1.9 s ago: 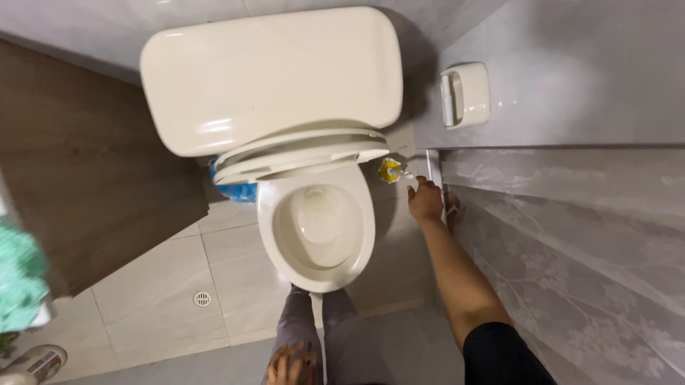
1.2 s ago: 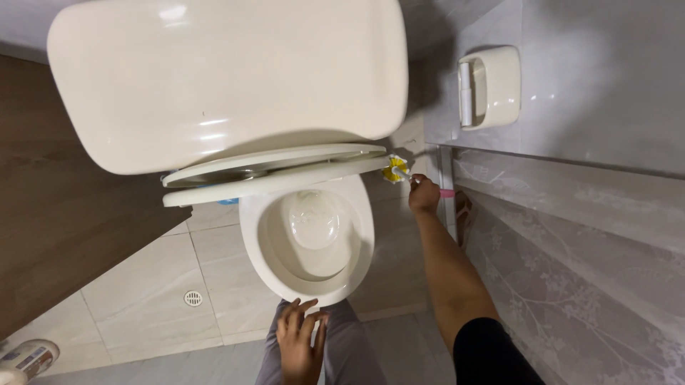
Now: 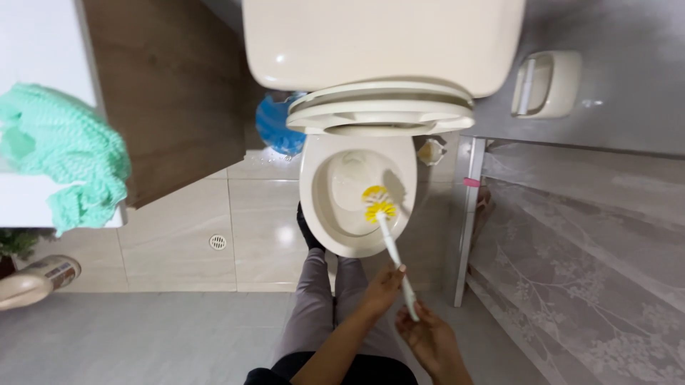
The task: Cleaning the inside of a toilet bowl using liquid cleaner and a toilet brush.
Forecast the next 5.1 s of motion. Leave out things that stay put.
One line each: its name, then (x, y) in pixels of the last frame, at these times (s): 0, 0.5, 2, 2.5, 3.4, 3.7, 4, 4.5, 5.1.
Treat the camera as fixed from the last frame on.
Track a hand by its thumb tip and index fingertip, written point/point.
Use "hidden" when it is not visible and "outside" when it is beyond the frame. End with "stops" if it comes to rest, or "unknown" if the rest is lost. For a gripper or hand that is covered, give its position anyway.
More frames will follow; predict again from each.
yellow-bristled toilet brush with white handle: (390, 242) (373, 207) (349, 162) (362, 208) (371, 182) (363, 183) (348, 178) (347, 163) (354, 201)
left hand: (402, 271)/(403, 269) (341, 252)/(342, 240) (308, 255)/(305, 246) (312, 264)/(313, 256) (319, 273)/(322, 266) (317, 266)/(319, 258) (314, 260)/(315, 254) (313, 252)/(313, 246) (319, 259)/(321, 253)
right hand: (420, 307)/(411, 299) (384, 233)/(383, 222) (353, 170)/(352, 178) (381, 223)/(380, 221) (376, 196)/(374, 191) (364, 198)/(361, 192) (350, 201)/(353, 189) (348, 181)/(345, 180) (371, 215)/(368, 213)

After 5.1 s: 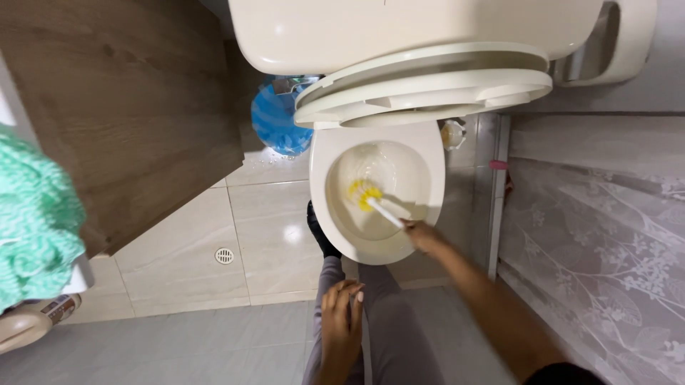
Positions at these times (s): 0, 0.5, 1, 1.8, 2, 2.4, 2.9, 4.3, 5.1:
yellow-bristled toilet brush with white handle: (383, 211) (371, 231) (387, 177) (415, 184) (388, 237) (415, 203) (401, 179) (407, 219) (364, 173)
left hand: (362, 297)/(363, 289) (362, 308)/(364, 297) (364, 316)/(366, 305) (369, 320)/(372, 308) (369, 320)/(371, 306) (368, 323)/(371, 309) (371, 325)/(374, 313) (366, 319)/(369, 308) (358, 288)/(360, 282)
right hand: (406, 227)/(400, 223) (382, 254)/(384, 255) (396, 192)/(393, 182) (425, 205)/(437, 223) (413, 248)/(404, 251) (434, 219)/(438, 226) (409, 192)/(407, 188) (423, 236)/(427, 235) (369, 186)/(361, 188)

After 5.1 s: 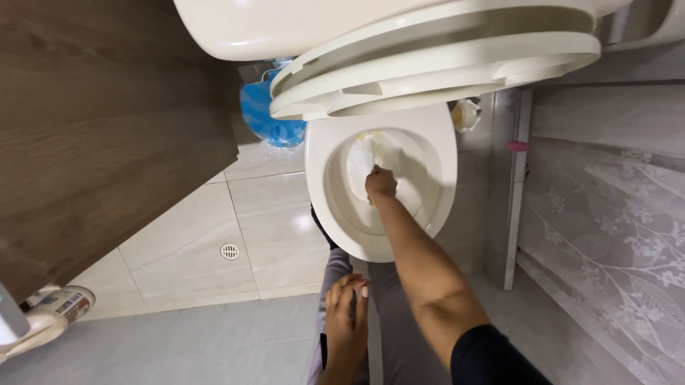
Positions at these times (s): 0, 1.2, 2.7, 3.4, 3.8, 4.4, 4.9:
yellow-bristled toilet brush with white handle: (371, 158) (390, 164) (379, 153) (389, 165) (372, 152) (418, 207) (363, 215)
left hand: (366, 291)/(369, 284) (365, 298)/(368, 287) (366, 284)/(371, 276) (368, 286)/(372, 277) (360, 283)/(364, 276) (370, 307)/(376, 295) (372, 329)/(377, 312)
right hand: (377, 173)/(369, 175) (409, 192)/(404, 172) (381, 164)/(383, 180) (411, 197)/(416, 194) (378, 163)/(370, 177) (440, 228)/(447, 239) (380, 244)/(379, 239)

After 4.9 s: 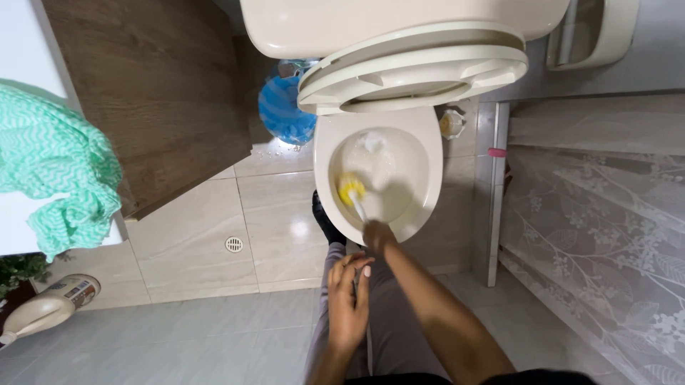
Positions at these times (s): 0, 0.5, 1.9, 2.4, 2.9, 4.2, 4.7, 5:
yellow-bristled toilet brush with white handle: (359, 207) (383, 171) (392, 221) (394, 218) (393, 164) (387, 207) (377, 154) (373, 164)
left hand: (368, 273)/(372, 262) (367, 272)/(370, 262) (360, 278)/(364, 269) (359, 279)/(364, 269) (363, 281)/(368, 272) (359, 267)/(363, 260) (358, 247)/(363, 243) (361, 246)/(365, 241)
right hand: (373, 232)/(373, 229) (394, 185)/(389, 185) (419, 225)/(416, 228) (415, 230)/(416, 230) (395, 183)/(390, 180) (412, 224)/(405, 219) (378, 173)/(377, 165) (380, 174)/(373, 180)

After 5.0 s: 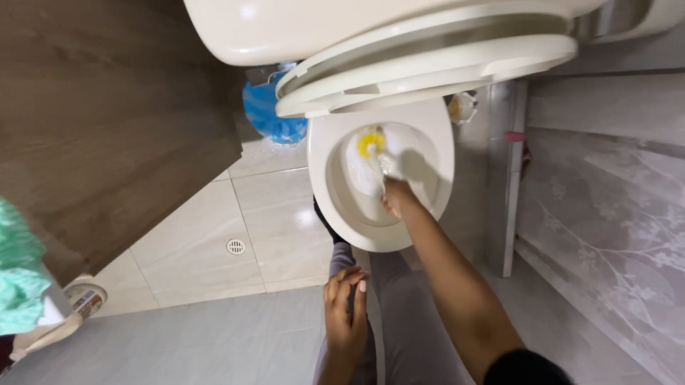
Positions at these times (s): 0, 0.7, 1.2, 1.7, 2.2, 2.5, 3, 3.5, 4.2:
yellow-bristled toilet brush with white handle: (378, 167) (381, 147) (372, 146) (384, 171) (375, 160) (379, 174) (370, 151) (381, 164) (374, 146)
left hand: (365, 288)/(370, 278) (363, 279)/(368, 270) (370, 269)/(374, 261) (373, 259)/(379, 252) (361, 193)/(361, 195) (385, 189)/(381, 200) (378, 181)/(365, 190) (391, 204)/(373, 204) (418, 170)/(420, 147)
right hand: (386, 179)/(378, 185) (392, 176)/(390, 152) (376, 169)/(378, 159) (398, 194)/(397, 198) (376, 177)/(378, 181) (395, 190)/(391, 196) (373, 171)/(372, 178) (388, 188)/(392, 195) (386, 193)/(394, 194)

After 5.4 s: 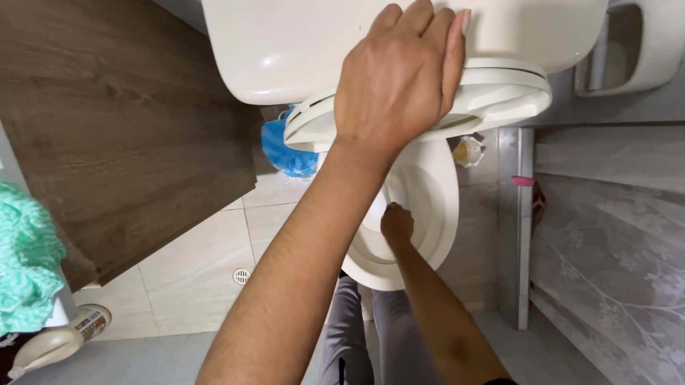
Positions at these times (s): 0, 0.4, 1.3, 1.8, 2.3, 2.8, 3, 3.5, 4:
yellow-bristled toilet brush with white handle: (387, 197) (390, 201) (402, 184) (406, 202) (398, 186) (399, 189) (394, 190) (401, 196) (406, 199)
left hand: (456, 5)/(446, 5) outside/(448, 8) outside outside outside outside outside outside outside
right hand: (389, 207)/(393, 205) (405, 233)/(405, 236) (408, 211)/(410, 214) (416, 221)/(419, 225) (406, 201)/(401, 206) (404, 211)/(407, 216) (399, 200)/(393, 212) (412, 224)/(419, 228) (422, 215)/(415, 230)

